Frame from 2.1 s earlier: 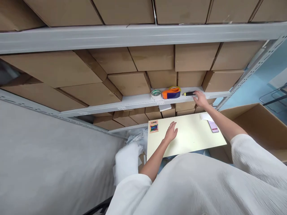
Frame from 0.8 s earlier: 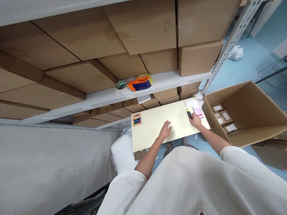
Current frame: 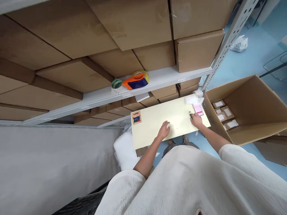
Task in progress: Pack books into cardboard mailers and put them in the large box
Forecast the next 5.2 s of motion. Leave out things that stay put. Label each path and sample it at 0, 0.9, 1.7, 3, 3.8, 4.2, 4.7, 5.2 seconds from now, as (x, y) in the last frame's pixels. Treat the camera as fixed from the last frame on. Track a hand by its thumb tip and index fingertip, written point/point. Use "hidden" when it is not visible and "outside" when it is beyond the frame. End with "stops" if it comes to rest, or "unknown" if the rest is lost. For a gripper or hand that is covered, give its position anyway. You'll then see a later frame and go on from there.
orange and blue tape dispenser: (136, 81) (134, 82) (154, 95) (183, 118) (180, 116) stops
left hand: (169, 127)/(170, 123) (153, 128)/(154, 124) (156, 128)/(158, 125) (161, 130)/(163, 127) (145, 141)/(145, 137) (131, 158)/(130, 153) (121, 165)/(120, 161) (128, 154)/(126, 152)
right hand: (191, 118)/(191, 116) (139, 84)/(136, 78) (156, 102)/(157, 97) (181, 122)/(183, 119) (155, 122)/(156, 122) (134, 139)/(134, 139) (119, 148)/(119, 147) (126, 141)/(126, 140)

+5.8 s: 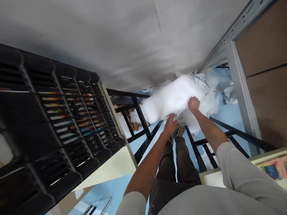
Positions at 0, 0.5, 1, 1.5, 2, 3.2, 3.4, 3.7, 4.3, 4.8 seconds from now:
small pink book: (274, 169) (274, 169) (274, 169) (274, 169) (274, 169) (274, 169) (269, 167) (264, 161) (282, 187) (242, 202)
white foam wrap sheet: (173, 99) (171, 99) (176, 100) (217, 139) (235, 200) (240, 193) (237, 192) (236, 194) (231, 186) (234, 185)
left hand: (176, 119)/(177, 115) (174, 119)/(176, 115) (181, 118)/(185, 112) (212, 149)/(222, 140) (236, 206)/(242, 196) (224, 188)/(241, 180) (221, 185)/(238, 180) (220, 183)/(236, 179) (218, 180)/(236, 177) (220, 182)/(237, 177)
right hand: (189, 102)/(189, 100) (186, 101)/(186, 100) (191, 100)/(189, 98) (232, 145)/(233, 132) outside/(263, 203) (259, 180)/(255, 174) (256, 166)/(254, 167) (251, 161)/(253, 163) (269, 190)/(265, 184) (233, 204)/(232, 198)

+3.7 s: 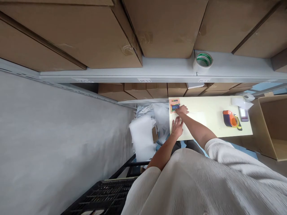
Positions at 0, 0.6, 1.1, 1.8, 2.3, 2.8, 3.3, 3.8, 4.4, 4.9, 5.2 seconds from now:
small pink book: (175, 105) (183, 105) (193, 121) (193, 121) (193, 121) (191, 122) (192, 121) (191, 121) (182, 122) (185, 121) (191, 117)
white foam wrap sheet: (189, 122) (187, 123) (187, 121) (188, 121) (189, 122) (186, 122) (188, 122) (188, 122) (182, 121) (185, 120) (191, 117)
left hand: (182, 129)/(183, 120) (182, 130)/(183, 119) (182, 129)/(183, 119) (194, 130)/(199, 123) (195, 133)/(199, 124) (189, 130)/(191, 122) (190, 130)/(193, 124) (196, 127)/(192, 123) (178, 124)/(178, 123) (181, 126)/(180, 121) (188, 125)/(188, 120)
right hand: (177, 109)/(180, 107) (187, 108)/(186, 107) (197, 124)/(196, 123) (202, 123)/(203, 122) (202, 123)/(203, 121) (195, 125)/(193, 122) (198, 124)/(195, 122) (195, 118)/(194, 122) (189, 124)/(188, 122) (189, 123)/(190, 120) (195, 119)/(195, 116)

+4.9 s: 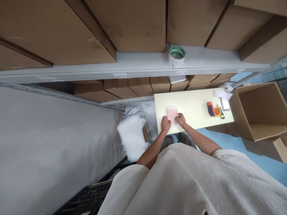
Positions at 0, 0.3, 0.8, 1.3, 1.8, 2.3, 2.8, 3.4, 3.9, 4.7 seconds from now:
black and yellow utility knife: (222, 113) (222, 113) (222, 113) (220, 112) (219, 110) (219, 102) (185, 114) (173, 109) (175, 118) (179, 124)
small pink book: (172, 116) (177, 112) (180, 112) stops
white foam wrap sheet: (172, 115) (177, 111) (180, 111) stops
left hand: (169, 121)/(168, 117) (175, 119)/(175, 114) (189, 116)/(191, 113) (203, 117)/(205, 114) (201, 118)/(203, 115) (197, 117)/(199, 115) (171, 123)/(173, 120) (164, 125)/(165, 120) stops
right hand: (176, 118)/(177, 114) (181, 113)/(182, 110) (202, 111)/(200, 109) (219, 116)/(219, 114) (218, 115)/(219, 113) (216, 107)/(214, 104) (186, 115)/(186, 116) (174, 109)/(174, 110) (176, 119)/(177, 120) (180, 124)/(183, 128)

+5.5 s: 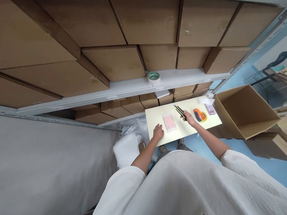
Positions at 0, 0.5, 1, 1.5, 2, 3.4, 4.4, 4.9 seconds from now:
black and yellow utility knife: (180, 112) (194, 76) (190, 74) (194, 73) stops
small pink book: (170, 123) (169, 121) (168, 121) (169, 121) (169, 121) (152, 117) (156, 116) (156, 116)
white foam wrap sheet: (170, 122) (169, 120) (168, 120) (169, 120) (169, 121) (152, 117) (156, 116) (156, 116)
left hand: (162, 131)/(162, 125) (172, 126)/(172, 122) (172, 126)/(172, 123) (172, 127)/(171, 123) (164, 126)/(160, 124) (155, 122)/(151, 118) (161, 126)/(160, 121) (172, 136)/(169, 131)
right hand: (183, 110)/(181, 114) (197, 80)/(195, 76) (196, 75)/(192, 73) (180, 108)/(177, 108) (174, 123)/(173, 121) (157, 120)/(158, 118) (171, 122)/(170, 120) (176, 130)/(175, 129)

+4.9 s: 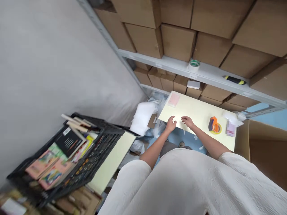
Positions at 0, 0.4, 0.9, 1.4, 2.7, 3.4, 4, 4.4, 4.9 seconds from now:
flat cardboard mailer with white labels: hidden outside outside outside outside outside outside outside (77, 172)
left hand: (175, 121)/(176, 116) (153, 135)/(151, 130) (105, 193)/(102, 184) outside outside outside outside outside outside/(74, 198)
right hand: (182, 119)/(181, 118) (159, 129)/(158, 128) (110, 182)/(109, 181) outside outside outside outside outside (94, 198)/(74, 197)

